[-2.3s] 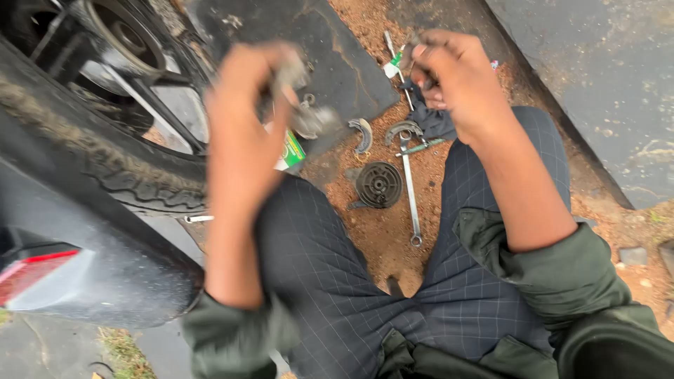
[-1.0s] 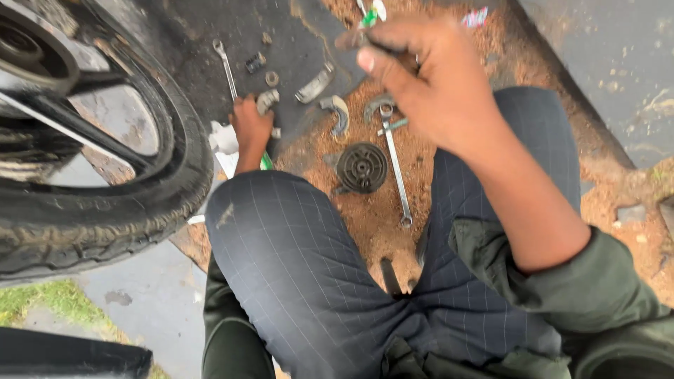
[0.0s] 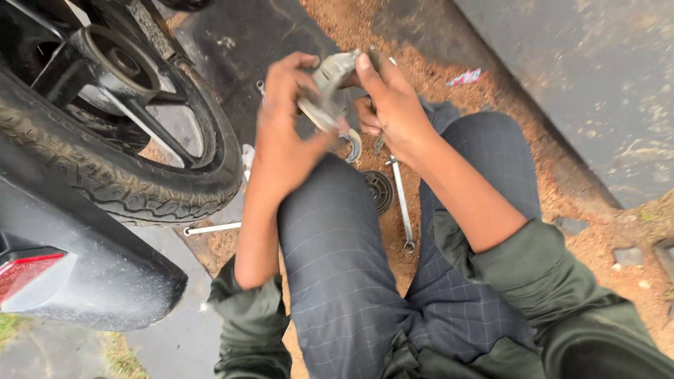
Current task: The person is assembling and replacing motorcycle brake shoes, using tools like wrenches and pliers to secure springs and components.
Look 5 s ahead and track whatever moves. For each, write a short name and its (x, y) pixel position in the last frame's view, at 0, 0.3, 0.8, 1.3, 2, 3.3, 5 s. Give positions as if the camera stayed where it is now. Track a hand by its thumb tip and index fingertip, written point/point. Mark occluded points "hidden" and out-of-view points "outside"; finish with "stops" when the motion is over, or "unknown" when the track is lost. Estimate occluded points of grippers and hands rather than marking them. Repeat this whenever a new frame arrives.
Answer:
silver curved brake shoe with pale lining: (321, 93) (342, 133) (280, 150) (277, 151) (284, 138) (290, 161) (290, 162)
small dark coil spring: hidden hidden (339, 88) (305, 113) hidden hidden (319, 115)
left hand: (343, 122)/(314, 91) (340, 123)/(315, 66) (273, 114)/(284, 91) (275, 118)/(281, 94) (282, 131)/(275, 95) (272, 119)/(300, 105) (309, 129)/(310, 108)
right hand: (366, 58)/(350, 62) (353, 91)/(354, 90) (338, 89)/(344, 100) (308, 122)/(309, 109) (321, 126)/(321, 117) (309, 134)/(325, 129) (331, 146)/(338, 127)

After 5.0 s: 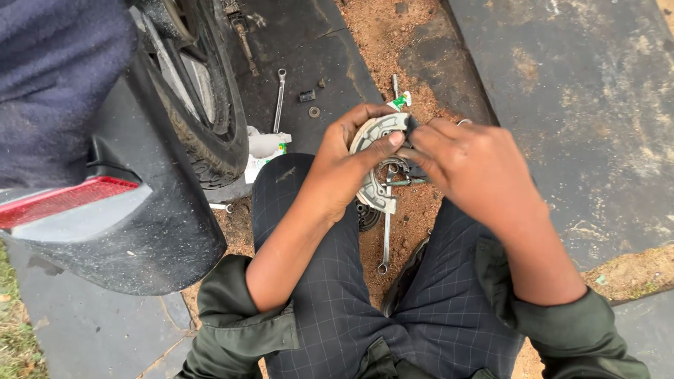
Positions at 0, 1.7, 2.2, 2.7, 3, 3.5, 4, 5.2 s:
silver curved brake shoe with pale lining: (360, 160) hidden hidden hidden (360, 158) (340, 202) (338, 196) (356, 218)
grey curved brake shoe: hidden hidden hidden hidden (433, 186) (390, 181) (500, 199) hidden
right hand: (409, 158)/(422, 144) (346, 89)/(342, 83) (355, 88)/(351, 76) (307, 99)/(304, 86) (400, 140)/(404, 126) (372, 188)/(383, 170) (415, 127)/(408, 131) (434, 186)/(439, 178)

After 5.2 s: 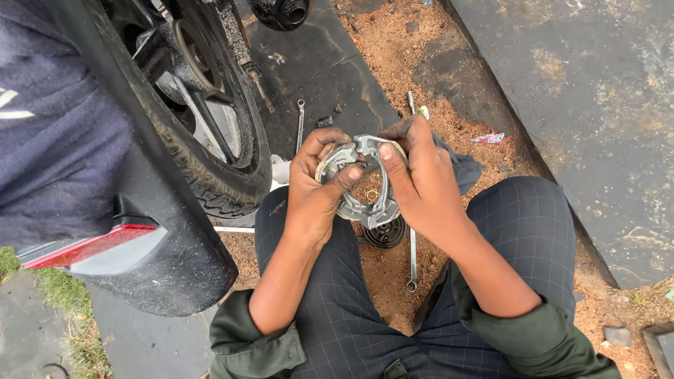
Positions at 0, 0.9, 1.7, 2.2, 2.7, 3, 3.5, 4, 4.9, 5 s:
silver curved brake shoe with pale lining: (325, 179) (325, 176) (330, 181) (342, 168) (333, 173) (336, 178) (331, 171) (311, 156) (306, 154) (306, 153)
grey curved brake shoe: (393, 181) (383, 174) (410, 166) (379, 164) (384, 167) (353, 178) (320, 186) (327, 161) (311, 163) (309, 163)
small dark coil spring: hidden hidden hidden (366, 146) (364, 147) (355, 143) (340, 136) (327, 130) (321, 132) (322, 132)
small dark coil spring: hidden hidden hidden hidden hidden hidden hidden (406, 147) (393, 148) (394, 149)
left hand: (365, 169)/(347, 142) (364, 162)/(340, 142) (359, 157)/(353, 140) (352, 158)/(358, 144) (349, 147)/(363, 143) (339, 144)/(363, 148) (322, 136)/(348, 157) (294, 129)/(320, 153) (290, 128)/(312, 150) (291, 128)/(312, 150)
right hand: (382, 144)/(392, 139) (380, 147)/(395, 142) (384, 154)/(377, 130) (391, 127)/(381, 116) (398, 127)/(388, 116) (390, 128)/(382, 120) (386, 127)/(376, 113) (418, 133)/(405, 115) (397, 151)/(402, 96) (400, 152)/(407, 92)

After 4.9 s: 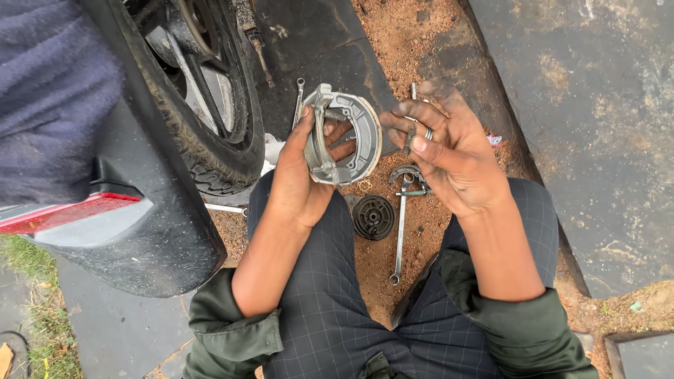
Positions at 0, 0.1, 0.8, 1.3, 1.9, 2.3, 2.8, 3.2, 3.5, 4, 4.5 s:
silver curved brake shoe with pale lining: (317, 137) (317, 136) (318, 139) (328, 151) (327, 152) (329, 152) (336, 159) (332, 153) (325, 146) (320, 138) (326, 134)
grey curved brake shoe: (368, 137) (369, 136) (370, 135) (375, 138) (371, 142) (376, 137) (378, 134) (378, 134) (376, 130) (376, 132) (383, 132)
small dark coil spring: (336, 116) (336, 116) (339, 122) (350, 128) (349, 130) (352, 129) (358, 133) (353, 127) (348, 124) (343, 113) (347, 116)
small dark coil spring: (410, 140) (412, 141) (406, 157) (373, 175) (373, 173) (372, 172) (358, 174) (357, 169) (357, 165) (351, 149) (354, 149)
left hand: (303, 108)/(324, 134) (304, 108)/(324, 133) (309, 108)/(336, 126) (322, 115)/(353, 123) (320, 115)/(354, 125) (323, 114)/(349, 129) (337, 118)/(364, 127) (326, 113)/(357, 117) (318, 110)/(351, 112) (311, 101)/(342, 106) (315, 102)/(342, 129)
right hand: (415, 144)/(425, 87) (418, 144)/(431, 84) (411, 144)/(409, 139) (380, 167)/(376, 152) (391, 146)/(382, 133) (380, 169)/(380, 150) (376, 176)/(357, 163) (375, 183)/(354, 167) (372, 169)/(369, 149) (399, 118)/(399, 94) (384, 122)/(384, 93)

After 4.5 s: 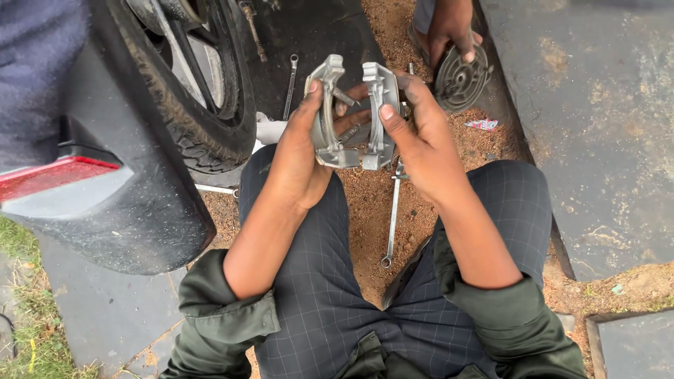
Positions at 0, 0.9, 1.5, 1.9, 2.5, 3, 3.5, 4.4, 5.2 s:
silver curved brake shoe with pale lining: (321, 116) (319, 117) (325, 120) (321, 116) (321, 106) (328, 119) (336, 133) (335, 144) (336, 146)
grey curved brake shoe: (379, 116) (395, 124) (395, 155) (401, 152) (412, 150) (437, 109) (411, 134) (406, 140) (403, 145)
small dark coil spring: (343, 98) (342, 99) (349, 103) (344, 96) (351, 93) (356, 106) (363, 118) (363, 130) (365, 134)
small dark coil spring: (350, 133) (349, 133) (352, 142) (356, 136) (367, 140) (376, 143) (389, 165) (389, 173) hidden
left hand: (310, 82)/(337, 111) (310, 83)/(343, 104) (315, 85)/(343, 106) (318, 82)/(335, 103) (368, 132)/(354, 104) (372, 149)/(358, 106) (380, 169)/(374, 111) (380, 179)/(380, 124) (382, 182)/(384, 133)
right hand: (380, 106)/(382, 76) (383, 119)/(381, 96) (365, 134)/(364, 125) (368, 133)/(368, 126) (377, 130)/(377, 121) (462, 76)/(429, 58) (406, 100)/(425, 63) (389, 110)/(412, 83) (395, 110)/(402, 87)

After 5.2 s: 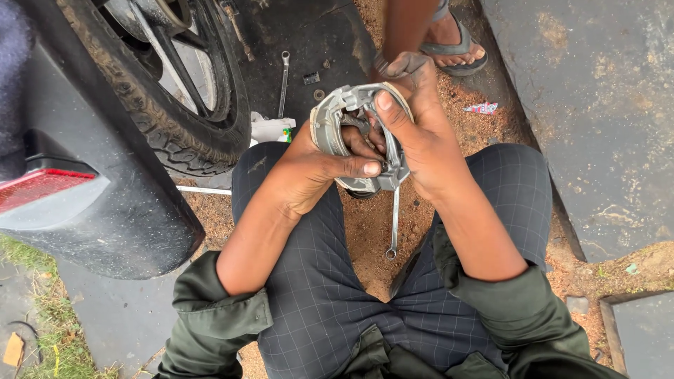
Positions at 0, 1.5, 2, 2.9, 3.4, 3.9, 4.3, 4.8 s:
silver curved brake shoe with pale lining: (325, 137) (323, 149) (321, 151) (326, 150) (330, 152) (336, 150) (338, 148) (344, 146)
grey curved brake shoe: (394, 132) (390, 144) (393, 146) (397, 146) (403, 152) (405, 153) (402, 147) (419, 145)
small dark coil spring: (355, 122) hidden (348, 144) (350, 144) (355, 146) (361, 143) (366, 148) (371, 141)
left hand: (375, 172)/(374, 120) (375, 187)/(372, 129) (378, 188)/(375, 136) (384, 185)/(377, 133) (384, 189)/(380, 138) (386, 191)/(384, 130) (395, 187)/(390, 130) (395, 186)/(392, 138)
right hand: (383, 95)/(389, 69) (372, 119)/(397, 74) (375, 122)/(380, 103) (380, 125)/(389, 107) (390, 119)/(383, 105) (398, 115)/(402, 123) (405, 122)/(397, 111) (421, 107)/(403, 92)

